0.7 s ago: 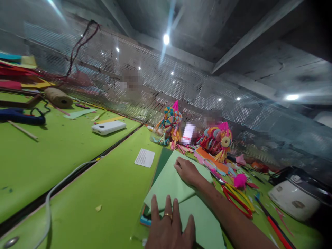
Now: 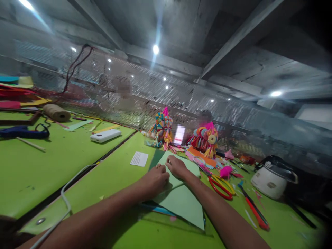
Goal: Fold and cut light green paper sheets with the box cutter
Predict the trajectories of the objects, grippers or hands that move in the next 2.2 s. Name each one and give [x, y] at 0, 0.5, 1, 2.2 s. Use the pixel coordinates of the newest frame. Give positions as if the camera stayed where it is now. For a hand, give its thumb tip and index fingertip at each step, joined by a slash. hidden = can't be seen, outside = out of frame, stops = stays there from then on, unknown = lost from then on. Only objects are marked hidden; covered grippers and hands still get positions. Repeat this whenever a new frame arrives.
light green folded paper sheet: [172, 176] [173, 175] [180, 170] [177, 174]
right hand: [167, 164]/[168, 163] [170, 166]/[169, 166] [171, 196]/[168, 188] [198, 183]/[197, 180]

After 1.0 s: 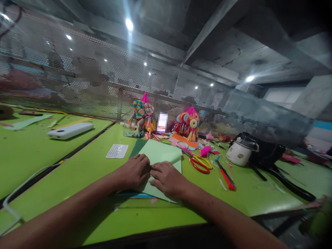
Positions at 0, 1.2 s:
right hand: [150, 183]/[148, 175] [179, 165]/[178, 163]

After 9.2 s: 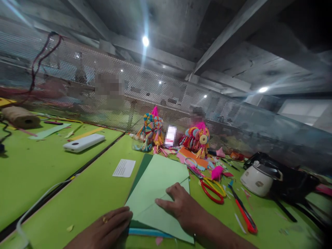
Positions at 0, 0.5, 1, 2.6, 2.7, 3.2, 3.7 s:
right hand: [169, 207]/[155, 202] [168, 207]/[156, 202] [168, 206]/[156, 202] [162, 197]/[161, 199] [163, 196]/[163, 199] [163, 192]/[164, 196] [163, 192]/[163, 194]

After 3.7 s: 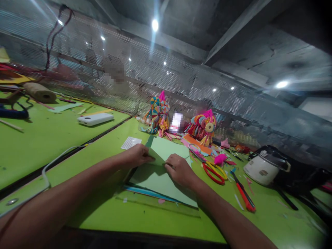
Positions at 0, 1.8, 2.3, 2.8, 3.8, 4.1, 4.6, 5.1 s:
light green folded paper sheet: [163, 153] [162, 152] [165, 151] [164, 158] [172, 147] [172, 140] [169, 142] [192, 128]
left hand: [154, 161]/[151, 163] [148, 171]/[150, 176] [149, 164]/[143, 168] [148, 168]/[150, 177] [159, 141]/[158, 143] [165, 139]/[164, 142] [163, 133]/[161, 135] [170, 119]/[170, 121]
right hand: [165, 166]/[165, 168] [167, 175]/[159, 171] [166, 168]/[163, 171] [182, 158]/[178, 154] [193, 141]/[194, 137] [195, 140]/[197, 138] [194, 141]/[196, 147] [209, 140]/[208, 142]

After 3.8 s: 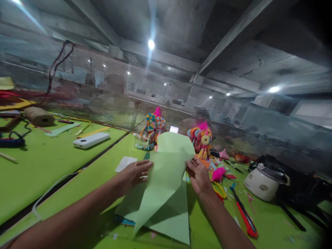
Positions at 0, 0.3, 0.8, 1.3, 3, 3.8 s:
light green folded paper sheet: [167, 169] [166, 162] [163, 164] [184, 152] [165, 182] [163, 185]
left hand: [153, 164]/[153, 165] [158, 163]/[158, 164] [157, 157]/[156, 157] [161, 145]/[162, 146] unknown
right hand: [187, 162]/[189, 157] [189, 162]/[191, 158] [188, 162]/[191, 167] [202, 162]/[201, 164] [183, 195]/[191, 205] [183, 197]/[192, 205]

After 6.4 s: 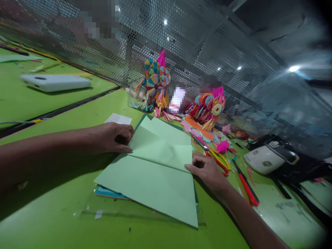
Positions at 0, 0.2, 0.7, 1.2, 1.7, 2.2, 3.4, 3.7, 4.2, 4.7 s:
light green folded paper sheet: [161, 146] [160, 146] [161, 148] [163, 149] [162, 145] [162, 146] [162, 152] [162, 148] [158, 150] [155, 145]
left hand: [131, 149]/[121, 148] [132, 148]/[121, 148] [131, 148]/[124, 146] [133, 150]/[140, 152] [134, 160]/[151, 159] [135, 166]/[155, 164] [104, 169]/[131, 162] unknown
right hand: [186, 165]/[197, 171] [186, 166]/[197, 171] [187, 166]/[192, 166] [185, 172]/[170, 165] [178, 171]/[156, 165] [178, 171]/[159, 166] [206, 185]/[187, 175] [207, 186]/[189, 176] [196, 177]/[180, 169] [181, 174]/[165, 164]

